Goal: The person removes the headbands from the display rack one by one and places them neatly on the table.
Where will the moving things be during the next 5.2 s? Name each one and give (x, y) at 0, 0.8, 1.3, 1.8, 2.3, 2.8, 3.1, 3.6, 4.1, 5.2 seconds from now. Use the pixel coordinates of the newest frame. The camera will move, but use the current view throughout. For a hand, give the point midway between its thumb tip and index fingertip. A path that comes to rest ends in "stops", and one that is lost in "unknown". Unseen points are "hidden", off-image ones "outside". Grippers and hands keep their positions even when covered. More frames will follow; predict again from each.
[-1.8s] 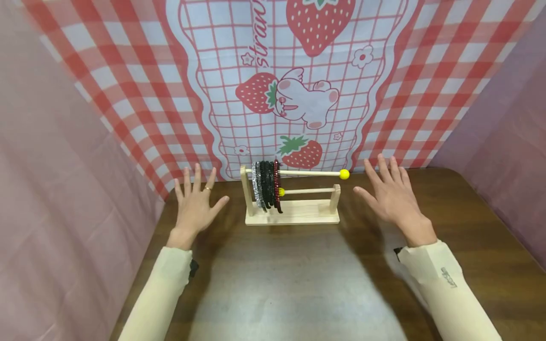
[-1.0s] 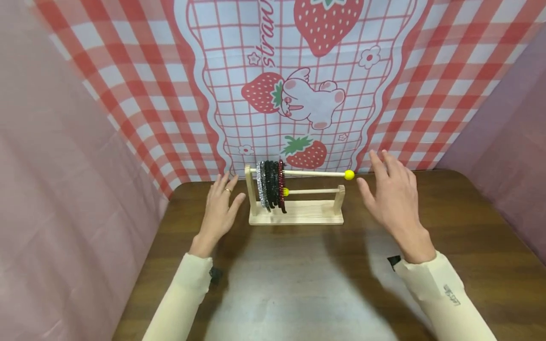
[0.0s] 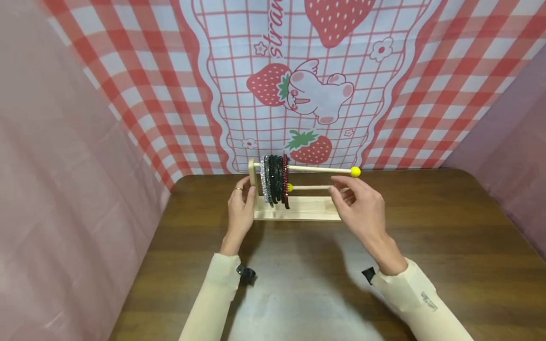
red beaded headband: (286, 180) (286, 180) (286, 180) (287, 176) (287, 176) (293, 173) (297, 169) (305, 163) (317, 159) (367, 149)
right hand: (335, 184) (302, 186) (294, 179) (290, 179) (291, 179) (298, 175) (303, 171) (311, 165) (324, 163) (371, 153)

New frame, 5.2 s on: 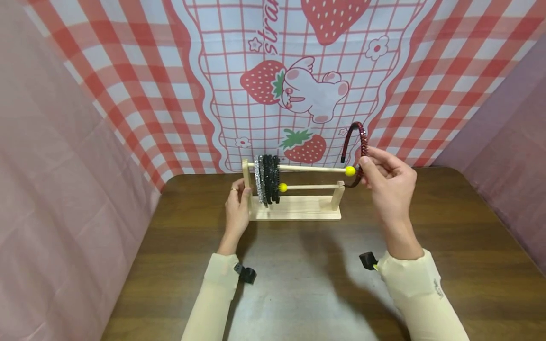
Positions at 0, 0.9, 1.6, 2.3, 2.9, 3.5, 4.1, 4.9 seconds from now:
red beaded headband: (363, 149) (378, 156) (372, 165) (373, 188) (367, 204) (368, 211) stops
right hand: (367, 152) (381, 159) (381, 176) (385, 193) (384, 206) (385, 211) (385, 214) (390, 206)

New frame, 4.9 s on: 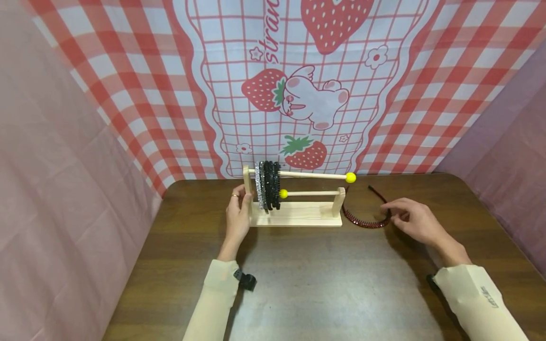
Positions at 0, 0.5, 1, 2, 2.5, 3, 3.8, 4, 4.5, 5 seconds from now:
right hand: (391, 213) (398, 197) (392, 192) (354, 201) (333, 204) (316, 207) (300, 202) (299, 201) (289, 196) (286, 196)

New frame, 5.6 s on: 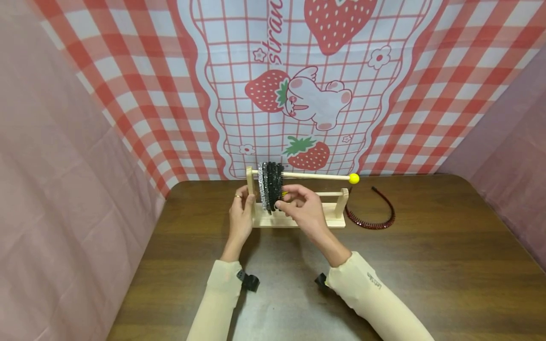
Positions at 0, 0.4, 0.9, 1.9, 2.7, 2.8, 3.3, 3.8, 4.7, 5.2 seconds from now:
black beaded headband: (281, 186) (282, 185) (284, 183) (292, 176) (305, 171) (308, 170) (323, 167) (336, 165) (361, 165) (372, 167)
right hand: (284, 197) (286, 197) (287, 194) (298, 186) (310, 181) (312, 181) (327, 177) (340, 175) (362, 174) (374, 176)

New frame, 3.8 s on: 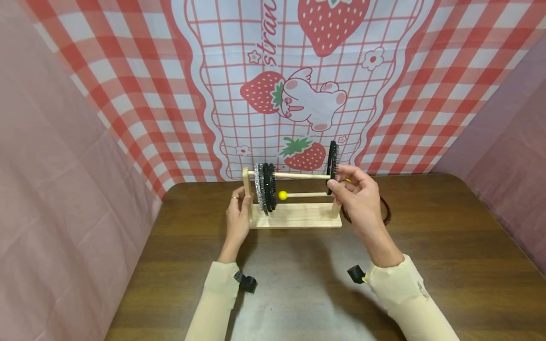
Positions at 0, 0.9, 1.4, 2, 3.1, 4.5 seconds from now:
black beaded headband: (332, 166) (356, 165) (368, 167) (379, 171) (394, 179) (416, 205)
right hand: (336, 175) (358, 174) (369, 176) (379, 182) (403, 194) (436, 211)

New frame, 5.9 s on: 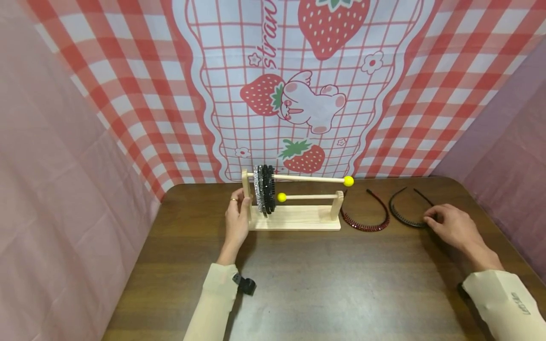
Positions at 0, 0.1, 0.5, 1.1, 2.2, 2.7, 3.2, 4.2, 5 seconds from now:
right hand: (428, 217) (428, 216) (427, 215) (425, 211) (421, 189) (403, 190) (384, 192) (335, 194) (300, 199)

